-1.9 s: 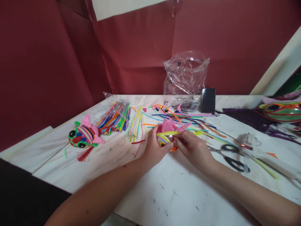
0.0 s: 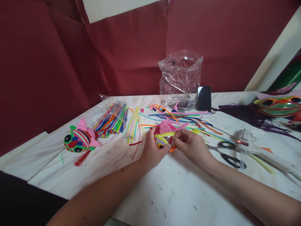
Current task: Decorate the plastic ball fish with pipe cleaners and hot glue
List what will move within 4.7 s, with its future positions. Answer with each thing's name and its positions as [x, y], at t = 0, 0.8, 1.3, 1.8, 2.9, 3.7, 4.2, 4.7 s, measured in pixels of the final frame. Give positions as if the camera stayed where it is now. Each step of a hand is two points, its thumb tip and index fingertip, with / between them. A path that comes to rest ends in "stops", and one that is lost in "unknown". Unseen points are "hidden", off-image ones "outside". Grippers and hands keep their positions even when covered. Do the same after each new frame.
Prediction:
short red pipe cleaner: [173, 142] [173, 142] [172, 141] [173, 141] [171, 140] [170, 140] [171, 134] [172, 134]
left hand: [168, 146]/[157, 126] [171, 148]/[157, 126] [166, 143]/[157, 126] [165, 144]/[157, 126] [167, 140]/[157, 127] [166, 137]/[158, 126] [167, 131]/[160, 123] [166, 132]/[159, 123]
right hand: [175, 140]/[176, 142] [175, 139]/[178, 142] [171, 138]/[177, 142] [173, 138]/[179, 143] [170, 138]/[177, 143] [170, 138]/[175, 143] [170, 138]/[176, 140] [173, 134]/[180, 138]

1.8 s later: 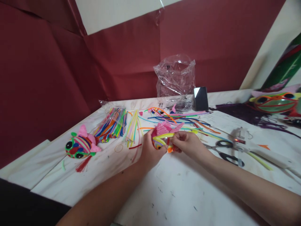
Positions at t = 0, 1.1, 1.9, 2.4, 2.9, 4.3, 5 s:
short red pipe cleaner: [170, 143] [168, 142] [168, 142] [169, 136] stops
left hand: [164, 146]/[155, 129] [165, 142]/[155, 130] [164, 139]/[156, 129] [164, 133]/[158, 126] stops

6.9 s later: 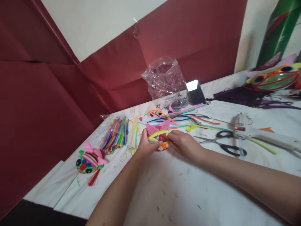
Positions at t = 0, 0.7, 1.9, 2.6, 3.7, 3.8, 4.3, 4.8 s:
plastic ball fish with pink fins and yellow trim: [158, 136] [158, 136] [159, 137] [161, 136] [168, 134] stops
short red pipe cleaner: [163, 138] [163, 138] hidden [168, 136] [173, 143] [175, 144] [177, 147] [178, 148]
left hand: [162, 143]/[154, 131] [163, 142]/[153, 130] [164, 147]/[154, 130] [165, 146]/[153, 128] [169, 143]/[165, 146] [171, 144]/[167, 148] [176, 147]/[171, 150] [176, 148]/[173, 150]
right hand: [169, 140]/[168, 144] [169, 138]/[166, 139] [166, 140]/[163, 144] [165, 132]/[168, 136] [170, 144]/[174, 147] [173, 144]/[178, 148] [176, 147]/[178, 147] [178, 149]/[178, 150]

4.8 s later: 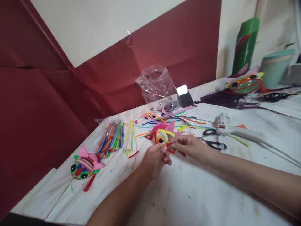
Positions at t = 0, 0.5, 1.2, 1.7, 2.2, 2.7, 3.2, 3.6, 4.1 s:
plastic ball fish with pink fins and yellow trim: [162, 134] [162, 134] [164, 135] [161, 133] [160, 143] [160, 143] stops
short red pipe cleaner: [170, 146] [171, 142] [178, 132] [175, 134] [168, 146] [166, 145] [166, 147] [166, 147] [166, 150]
left hand: [168, 146]/[166, 149] [161, 144]/[159, 147] [157, 139]/[151, 131] [167, 139]/[157, 125] [168, 153]/[152, 133] [166, 152]/[152, 134] [165, 150]/[152, 135] [163, 147]/[152, 136] [164, 147]/[152, 137]
right hand: [169, 147]/[170, 148] [172, 140]/[179, 145] [176, 133]/[183, 137] [174, 134]/[179, 136] [167, 143]/[171, 145] [168, 145]/[171, 149] [171, 147]/[171, 151] [171, 148]/[171, 152] [169, 149]/[170, 155]

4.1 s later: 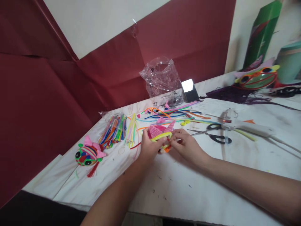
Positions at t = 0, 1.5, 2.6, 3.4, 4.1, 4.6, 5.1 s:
short red pipe cleaner: [168, 141] [165, 141] [164, 137] [161, 135] [165, 137] [169, 139] [167, 137]
left hand: [166, 138]/[154, 128] [164, 137]/[155, 130] [165, 140]/[156, 127] [163, 138]/[152, 126] [165, 140]/[155, 127] [170, 145]/[154, 127] [167, 141]/[155, 128]
right hand: [171, 140]/[172, 146] [169, 143]/[169, 144] [169, 140]/[167, 140] [173, 138]/[167, 139] [172, 137]/[170, 139] [172, 137]/[177, 144] [174, 138]/[173, 140]

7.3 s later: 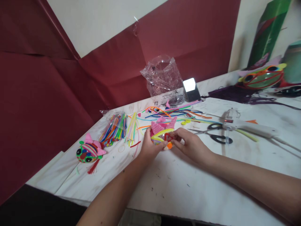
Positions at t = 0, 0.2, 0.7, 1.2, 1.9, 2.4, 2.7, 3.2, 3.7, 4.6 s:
plastic ball fish with pink fins and yellow trim: [163, 134] [163, 134] [162, 133] [160, 133] [163, 134] [163, 134] [156, 132] [155, 133] [160, 135] [162, 136]
short red pipe cleaner: [168, 137] [168, 137] [167, 136] [162, 133] [169, 138] [168, 137] [154, 129] [155, 129] [163, 135] [166, 136]
left hand: [168, 142]/[156, 127] [168, 143]/[156, 127] [166, 141]/[155, 127] [162, 138]/[154, 127] [169, 143]/[156, 128] [167, 142]/[155, 127] [153, 133]/[149, 128] [155, 134]/[150, 129] [163, 140]/[154, 127] [166, 141]/[155, 127]
right hand: [173, 139]/[172, 141] [173, 140]/[171, 142] [172, 139]/[171, 140] [175, 136]/[173, 137] [174, 138]/[178, 143] [174, 136]/[177, 144] [175, 136]/[176, 141] [174, 140]/[173, 141] [173, 140]/[170, 140] [174, 138]/[173, 141]

